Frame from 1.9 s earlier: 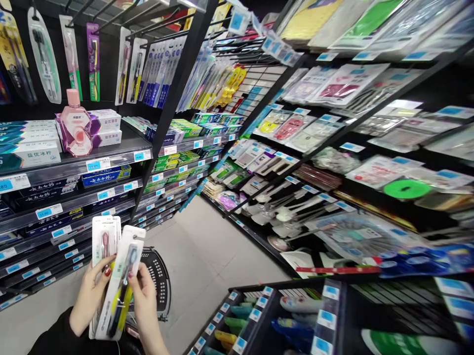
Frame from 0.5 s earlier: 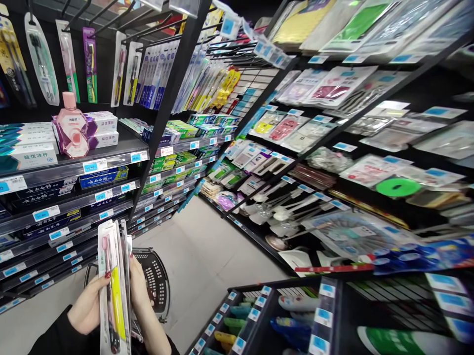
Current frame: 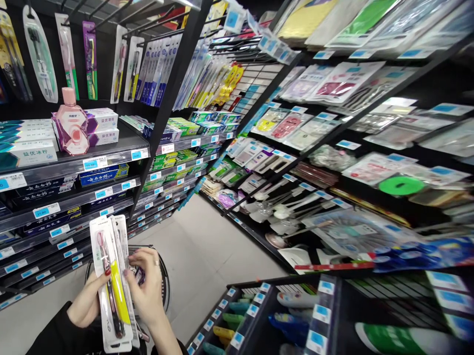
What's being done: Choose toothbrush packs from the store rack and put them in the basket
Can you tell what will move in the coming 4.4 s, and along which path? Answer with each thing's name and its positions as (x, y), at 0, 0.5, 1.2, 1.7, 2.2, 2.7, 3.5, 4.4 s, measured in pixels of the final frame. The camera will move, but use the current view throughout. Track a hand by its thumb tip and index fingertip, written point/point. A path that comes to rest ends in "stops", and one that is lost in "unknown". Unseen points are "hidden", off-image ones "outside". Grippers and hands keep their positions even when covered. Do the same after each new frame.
bunch of white and yellow toothbrush packs: (113, 283) (107, 275) (105, 279) (112, 272) (107, 276) (106, 282) (108, 285) (106, 280)
left hand: (110, 268)/(115, 259) (96, 256)/(108, 251) (105, 258)/(107, 248) (102, 259)/(103, 246) (108, 266)/(109, 252) (104, 261)/(83, 240) (108, 270)/(109, 256) (100, 263)/(97, 249)
right hand: (127, 266)/(130, 257) (112, 288)/(116, 267) (146, 261)/(139, 255) (130, 266)/(122, 269) (122, 269)/(112, 264) (112, 280)/(113, 262) (115, 282)/(116, 266) (118, 282)/(124, 257)

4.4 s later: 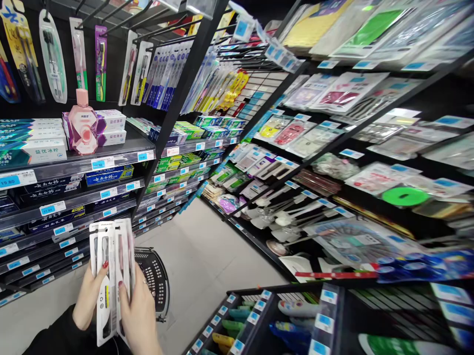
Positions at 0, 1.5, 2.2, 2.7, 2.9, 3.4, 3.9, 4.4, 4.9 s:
bunch of white and yellow toothbrush packs: (112, 279) (122, 280) (125, 282) (127, 281) (128, 277) (128, 283) (123, 281) (129, 278) (134, 279)
left hand: (106, 261)/(102, 247) (107, 263)/(110, 250) (110, 263)/(103, 242) (126, 276)/(127, 262) (117, 267)/(120, 261) (120, 268)/(123, 289) (119, 276)/(126, 266) (123, 274)/(131, 268) (130, 291)/(134, 272)
right hand: (124, 281)/(130, 257) (127, 283)/(131, 259) (139, 277)/(139, 258) (132, 279)/(134, 264) (137, 275)/(140, 262) (149, 268)/(141, 252) (123, 286)/(131, 259) (129, 283)/(136, 256) (140, 273)/(143, 256)

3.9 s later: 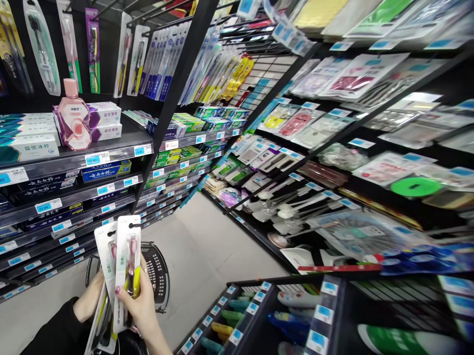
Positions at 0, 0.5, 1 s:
bunch of white and yellow toothbrush packs: (118, 278) (125, 275) (130, 275)
left hand: (115, 273)/(122, 263) (118, 270)/(127, 265) (125, 288)/(130, 269)
right hand: (118, 283)/(126, 256) (124, 280)/(131, 253) (135, 270)/(139, 252)

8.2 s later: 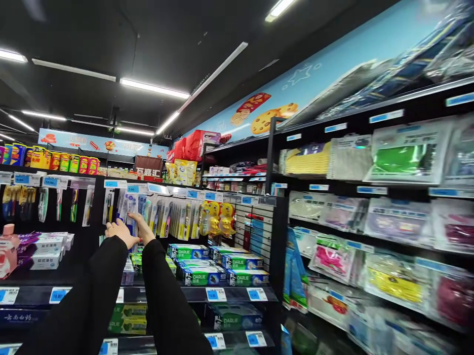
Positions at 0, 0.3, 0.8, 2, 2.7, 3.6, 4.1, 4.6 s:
bunch of blue and white toothbrush packs: (129, 215) (131, 222) (136, 225) outside outside outside outside outside
left hand: (142, 237)/(125, 218) (133, 219)/(133, 219) (147, 231)/(135, 219) outside unknown

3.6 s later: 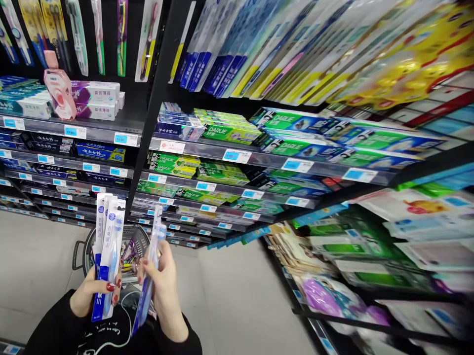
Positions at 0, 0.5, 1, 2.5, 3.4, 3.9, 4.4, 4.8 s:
bunch of blue and white toothbrush packs: (108, 258) (109, 261) (117, 271) (119, 266) (127, 272) (125, 278) (124, 276) (129, 277)
left hand: (114, 286)/(119, 270) (116, 289)/(123, 264) (114, 306)/(127, 270) (121, 282)/(125, 273) (121, 286)/(126, 277) (122, 291)/(129, 280) (129, 292)/(135, 271) (133, 294)/(134, 292)
right hand: (147, 253)/(150, 240) (169, 248)/(149, 243) (144, 252)/(133, 249) (157, 258)/(151, 250) (147, 256)/(137, 251) (136, 267)/(128, 273) (135, 273)/(144, 252) (133, 272)/(139, 249)

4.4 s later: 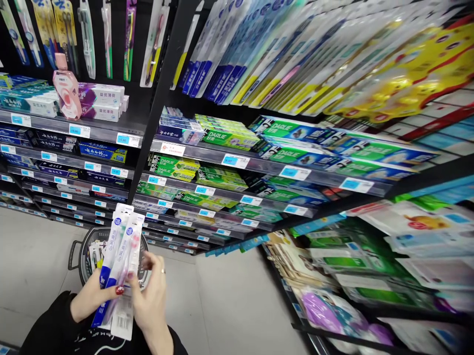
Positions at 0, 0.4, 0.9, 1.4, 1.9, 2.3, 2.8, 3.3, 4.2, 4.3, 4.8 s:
bunch of blue and white toothbrush packs: (120, 270) (125, 272) (107, 262) (106, 261) (120, 271) (121, 275) (120, 282) (122, 283) (119, 272) (108, 269) (105, 263)
left hand: (125, 285)/(131, 266) (129, 289)/(129, 287) (108, 259)/(117, 260) (108, 263)/(117, 264) (113, 275)/(123, 272) (117, 278)/(127, 274) (115, 277)/(123, 284) (124, 288)/(132, 297) (123, 279)/(127, 268) (116, 268)/(121, 263) (109, 256)/(90, 228)
right hand: (131, 267)/(141, 248) (130, 266)/(136, 245) (164, 255)/(145, 245) (158, 252)/(148, 245) (141, 254)/(132, 248) (134, 260)/(126, 258) (138, 262)/(125, 265) (129, 265)/(127, 254) (152, 253)/(136, 245) (158, 247)/(139, 245) (146, 249)/(159, 231)

